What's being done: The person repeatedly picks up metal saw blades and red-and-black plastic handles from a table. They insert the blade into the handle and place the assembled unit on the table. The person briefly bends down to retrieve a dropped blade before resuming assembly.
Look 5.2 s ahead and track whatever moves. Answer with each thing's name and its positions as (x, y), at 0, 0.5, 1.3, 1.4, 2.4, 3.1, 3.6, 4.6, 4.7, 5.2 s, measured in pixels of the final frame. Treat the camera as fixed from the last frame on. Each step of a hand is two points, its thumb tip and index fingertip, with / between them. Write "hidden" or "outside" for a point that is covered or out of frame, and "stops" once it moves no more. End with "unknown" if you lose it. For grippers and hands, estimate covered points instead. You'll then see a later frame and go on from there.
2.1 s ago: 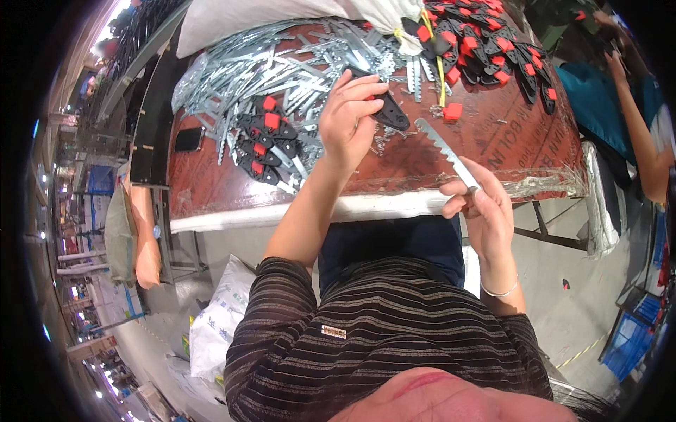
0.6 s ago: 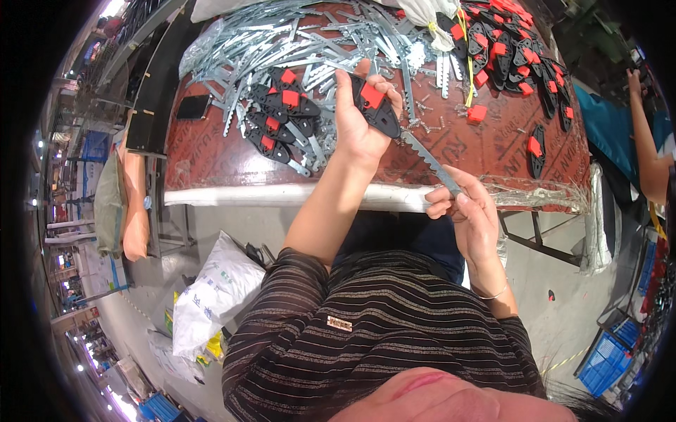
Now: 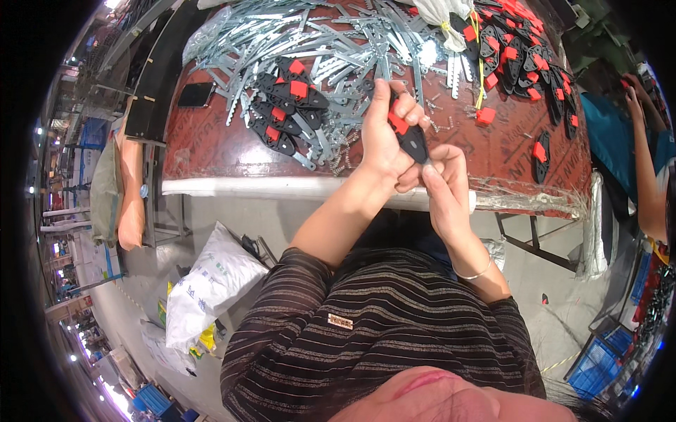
black handle with red button: (406, 129) (266, 84) hidden hidden hidden hidden hidden hidden hidden hidden
serrated metal blade: (428, 165) (319, 107) hidden hidden hidden hidden hidden hidden hidden hidden
black handle with red button: (541, 157) (541, 157) (541, 157) (541, 157) (466, 103) (399, 107) (385, 119) (264, 157) (257, 160) (258, 137)
serrated metal blade: hidden hidden (527, 184) (524, 204) (485, 198) (436, 168) (424, 165) (311, 176) (304, 174) (290, 171)
left hand: (366, 78)/(391, 86) (234, 64)/(251, 54) (498, 121)/(500, 109) (525, 141)/(522, 127) (448, 95)/(481, 86) (379, 81)/(403, 79) (354, 79)/(386, 103) (244, 139)/(251, 135) (244, 142)/(251, 136) (268, 112)/(268, 113)
right hand: (431, 166)/(427, 148) (422, 100)/(427, 100) (532, 189)/(533, 184) (528, 206)/(528, 202) (491, 222)/(481, 209) (447, 190)/(437, 180) (439, 180)/(436, 160) (296, 83)/(329, 51) (287, 93)/(316, 51) (272, 101)/(302, 60)

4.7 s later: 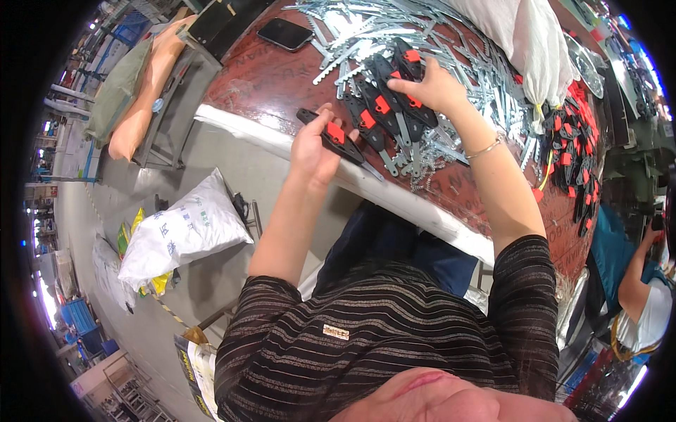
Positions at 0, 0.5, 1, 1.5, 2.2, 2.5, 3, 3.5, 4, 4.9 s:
black handle with red button: (333, 136) (347, 114) (362, 97) (382, 85) (425, 85) (476, 126) (529, 231) (519, 334) hidden hidden
serrated metal blade: (373, 172) (360, 163) hidden hidden (423, 143) (448, 165) (490, 249) hidden hidden hidden
bunch of assembled handles with blades: (391, 100) (381, 102) (387, 95) (406, 76) (528, 114) (570, 334) outside hidden hidden hidden
left hand: (326, 110)/(335, 108) (367, 95)/(365, 96) (371, 72)/(375, 68) (385, 42)/(403, 47) (439, 48)/(446, 53) (497, 99)/(505, 103) (553, 207)/(554, 221) (523, 307)/(536, 286) (473, 225)/(491, 219) (428, 151)/(448, 124)
right hand: (392, 88)/(428, 64) (368, 86)/(407, 62) (379, 69)/(400, 64) (389, 62)/(397, 52) (529, 96)/(515, 92) (570, 336)/(576, 325) outside (502, 331)/(521, 331) (478, 393)/(487, 410) (484, 166)/(514, 150)

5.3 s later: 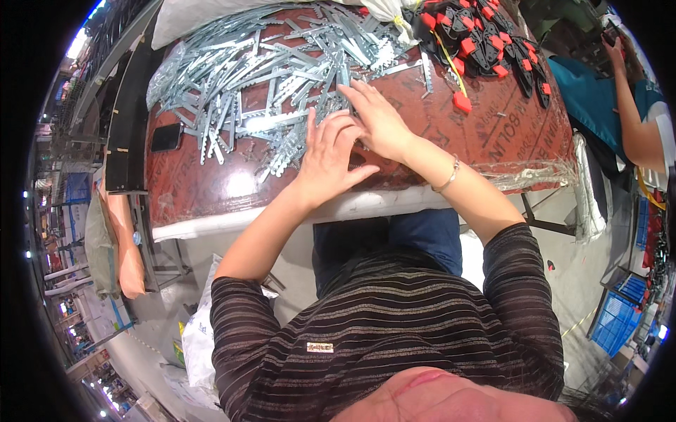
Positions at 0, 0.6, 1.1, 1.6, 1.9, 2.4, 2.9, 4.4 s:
black handle with red button: hidden hidden hidden hidden hidden (401, 74) (415, 110) (339, 135)
serrated metal blade: (427, 72) (424, 70) (461, 113) (470, 149) (468, 146) (473, 164) (485, 139) (392, 195)
left hand: (374, 172)/(367, 132) (340, 137)/(343, 114) (415, 26)/(407, 6) (414, 28)/(408, 21) (413, 39)/(400, 24) (421, 54)/(406, 39) (381, 79)/(389, 83) (311, 125)/(333, 105)
right hand: (353, 121)/(347, 86) (418, 67)/(429, 63) (449, 120)/(452, 118) (474, 176)/(465, 165) (464, 180)/(456, 161) (472, 187)/(468, 178) (473, 161)/(472, 144) (421, 210)/(409, 214)

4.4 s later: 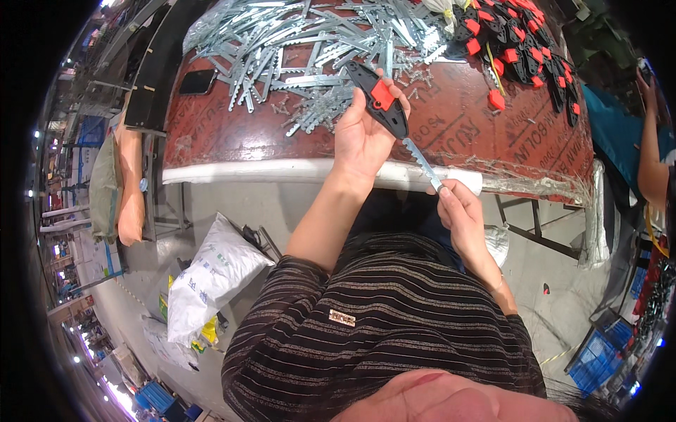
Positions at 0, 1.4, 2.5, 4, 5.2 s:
black handle with red button: (379, 99) (288, 83) (324, 68) stops
serrated metal blade: (423, 165) (323, 119) hidden hidden hidden
black handle with red button: hidden hidden (420, 37) (391, 133) (378, 108)
serrated metal blade: hidden hidden (457, 113) (455, 141) (415, 140)
left hand: (353, 86)/(377, 72) (262, 68)/(257, 61) (413, 19)/(439, 17) (435, 115)/(408, 144) (327, 61)/(363, 79)
right hand: (444, 190)/(431, 192) (385, 40)/(397, 38) (468, 137)/(469, 131) (476, 152)/(465, 132) (416, 141)/(412, 106)

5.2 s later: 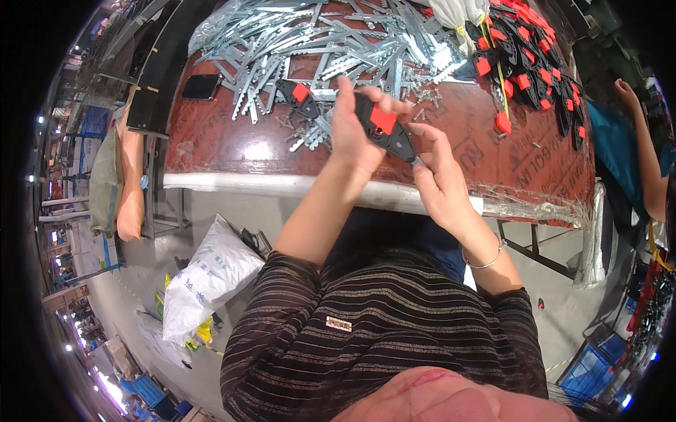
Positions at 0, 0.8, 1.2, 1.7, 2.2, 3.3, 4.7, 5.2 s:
black handle with red button: (382, 127) (338, 91) (317, 76) stops
serrated metal blade: (418, 162) hidden hidden (341, 110) stops
black handle with red button: hidden hidden (480, 62) (469, 65) (452, 150) (450, 167) (435, 153) (414, 151)
serrated metal blade: hidden (397, 101) (507, 147) (508, 145) (488, 125) (557, 172) (565, 182) (564, 171)
left hand: (333, 78)/(369, 100) (334, 39)/(328, 28) (479, 65)/(471, 44) (458, 60)/(472, 47) (449, 174)/(454, 137) (459, 154)/(470, 149) (421, 123)/(452, 122) (394, 120)/(425, 130)
right hand: (419, 166)/(417, 130) (400, 73)/(409, 76) (510, 151)/(509, 142) (501, 180)/(498, 162) (487, 147)/(479, 136) (575, 179)/(578, 176) (557, 155)/(570, 152) (558, 182)/(568, 185)

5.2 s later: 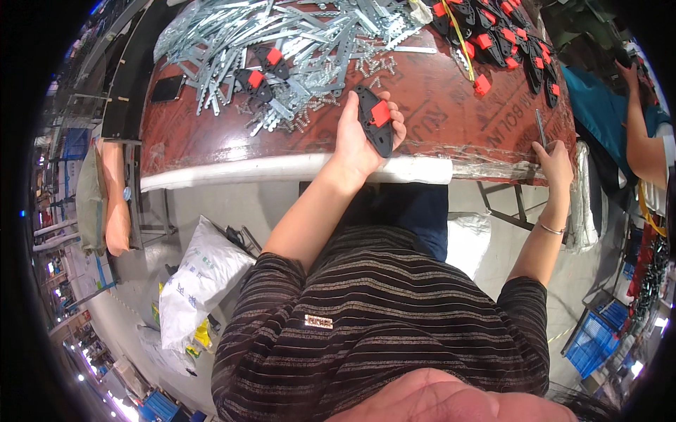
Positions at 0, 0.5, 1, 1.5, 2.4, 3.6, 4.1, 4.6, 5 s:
black handle with red button: (375, 120) (354, 117) (344, 111) (313, 112) (265, 88) (271, 86) stops
serrated metal blade: (542, 131) (531, 127) (457, 128) (381, 153) (316, 112) hidden (311, 112) stops
black handle with red button: hidden hidden hidden hidden hidden (456, 12) (439, 40) (414, 112) (356, 103)
serrated metal blade: hidden hidden hidden hidden hidden (465, 100) (471, 96) (451, 57) (424, 89)
left hand: (352, 92)/(384, 98) (328, 89)/(361, 93) (311, 85)/(348, 85) (269, 99)/(306, 97) (225, 85)/(248, 62) (472, 22)/outside (411, 36)/(414, 33) (403, 140)/(402, 96) (315, 78)/(378, 78)
right hand: (537, 143)/(547, 146) (535, 145)/(544, 151) (482, 151)/(481, 138) (400, 171)/(400, 157) (330, 69)/(336, 51) (471, 134)/(466, 130) (476, 131)/(470, 128) (455, 92)/(441, 89) (449, 122)/(434, 117)

